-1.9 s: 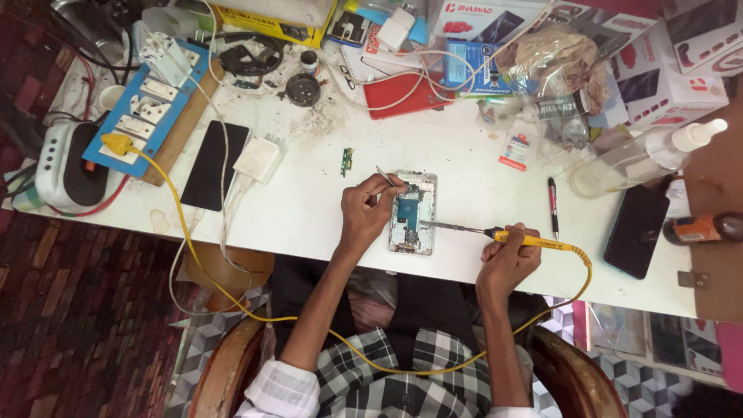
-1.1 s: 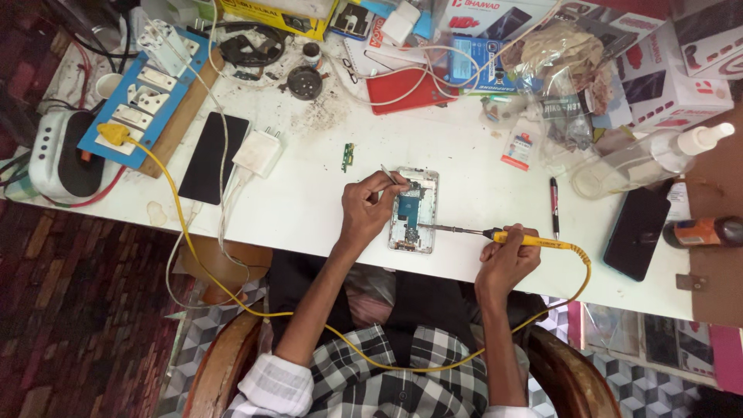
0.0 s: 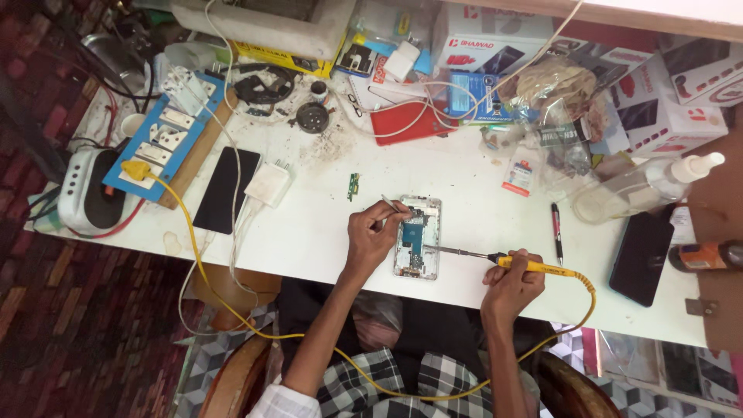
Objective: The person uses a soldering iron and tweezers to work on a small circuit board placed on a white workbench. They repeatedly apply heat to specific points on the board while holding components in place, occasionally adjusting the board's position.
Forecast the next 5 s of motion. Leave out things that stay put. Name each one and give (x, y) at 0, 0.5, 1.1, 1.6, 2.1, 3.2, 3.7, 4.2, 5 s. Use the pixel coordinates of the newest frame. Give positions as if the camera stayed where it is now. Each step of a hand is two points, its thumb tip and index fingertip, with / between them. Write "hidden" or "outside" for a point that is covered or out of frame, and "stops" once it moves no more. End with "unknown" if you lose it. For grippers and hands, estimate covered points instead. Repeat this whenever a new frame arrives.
metal tweezers: (391, 206) (391, 205) (392, 203) (394, 200) (406, 201) (403, 208) stops

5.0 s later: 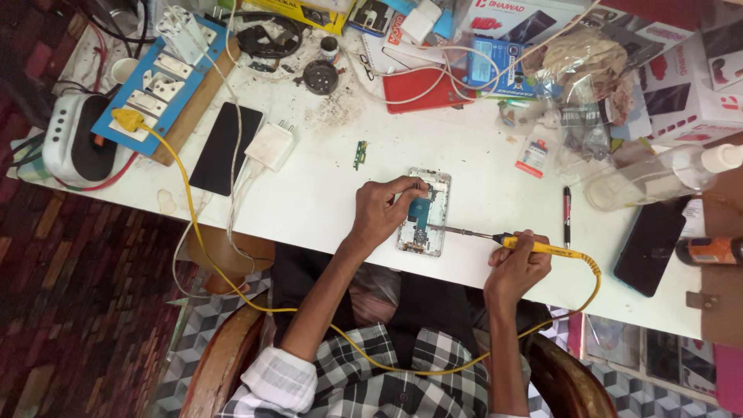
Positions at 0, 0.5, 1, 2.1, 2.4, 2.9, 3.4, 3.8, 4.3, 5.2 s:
right hand: (529, 232)/(515, 242) (528, 232)/(515, 242) (530, 232)/(517, 241) (531, 229)/(516, 237) (530, 231)/(516, 241) (529, 233)/(517, 244) (529, 230)/(516, 240) (528, 231)/(517, 244) (534, 230)/(518, 238) (527, 224)/(513, 225)

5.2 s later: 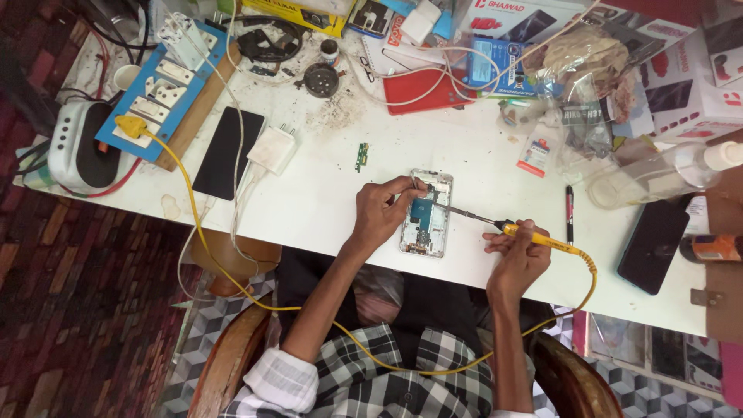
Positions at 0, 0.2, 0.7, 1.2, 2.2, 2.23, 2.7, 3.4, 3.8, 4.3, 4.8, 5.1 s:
yellow soldering iron: (506, 228) (507, 227) (507, 232) (511, 235) (524, 243) (523, 243) (525, 244) (516, 237) stops
metal tweezers: (413, 181) (413, 181) (410, 181) (415, 179) (405, 168) (403, 166) (381, 124) (421, 142) (415, 132) (419, 143) stops
left hand: (418, 190)/(422, 185) (418, 189)/(422, 186) (417, 188)/(422, 186) (421, 189)/(423, 185) (423, 182)/(428, 181) (423, 182)/(428, 181) (391, 136)/(401, 143) (419, 156)/(432, 147) (412, 145)/(421, 140) (423, 155)/(421, 147) (426, 152)/(427, 145) (425, 157)/(424, 152)
right hand: (530, 223)/(516, 224) (531, 223)/(517, 225) (533, 224)/(517, 231) (537, 228)/(521, 235) (550, 242)/(539, 245) (550, 242)/(539, 245) (550, 242)/(540, 247) (545, 232)/(531, 238) (541, 231)/(527, 237) stops

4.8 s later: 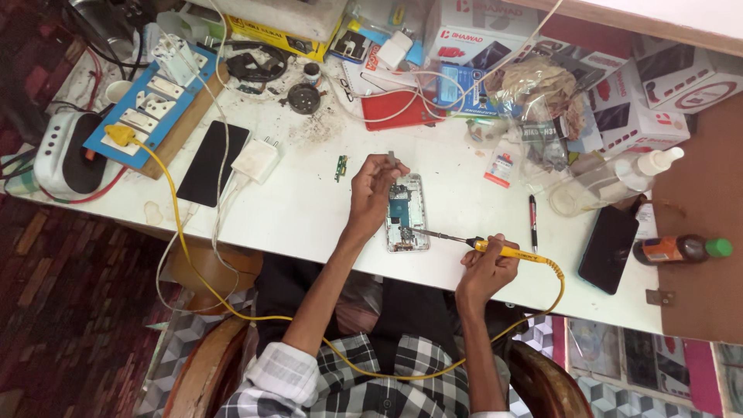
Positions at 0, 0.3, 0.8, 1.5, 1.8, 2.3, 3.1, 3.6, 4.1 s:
metal tweezers: (391, 160) (391, 162) (393, 168) (381, 165) (381, 168) (385, 169) (382, 177) stops
left hand: (398, 170)/(398, 164) (398, 174)/(397, 169) (396, 176)/(401, 174) (387, 174)/(391, 173) (390, 176)/(391, 176) (392, 176)/(401, 178) (390, 180)/(397, 183) (390, 180)/(400, 180) (384, 182)/(396, 181)

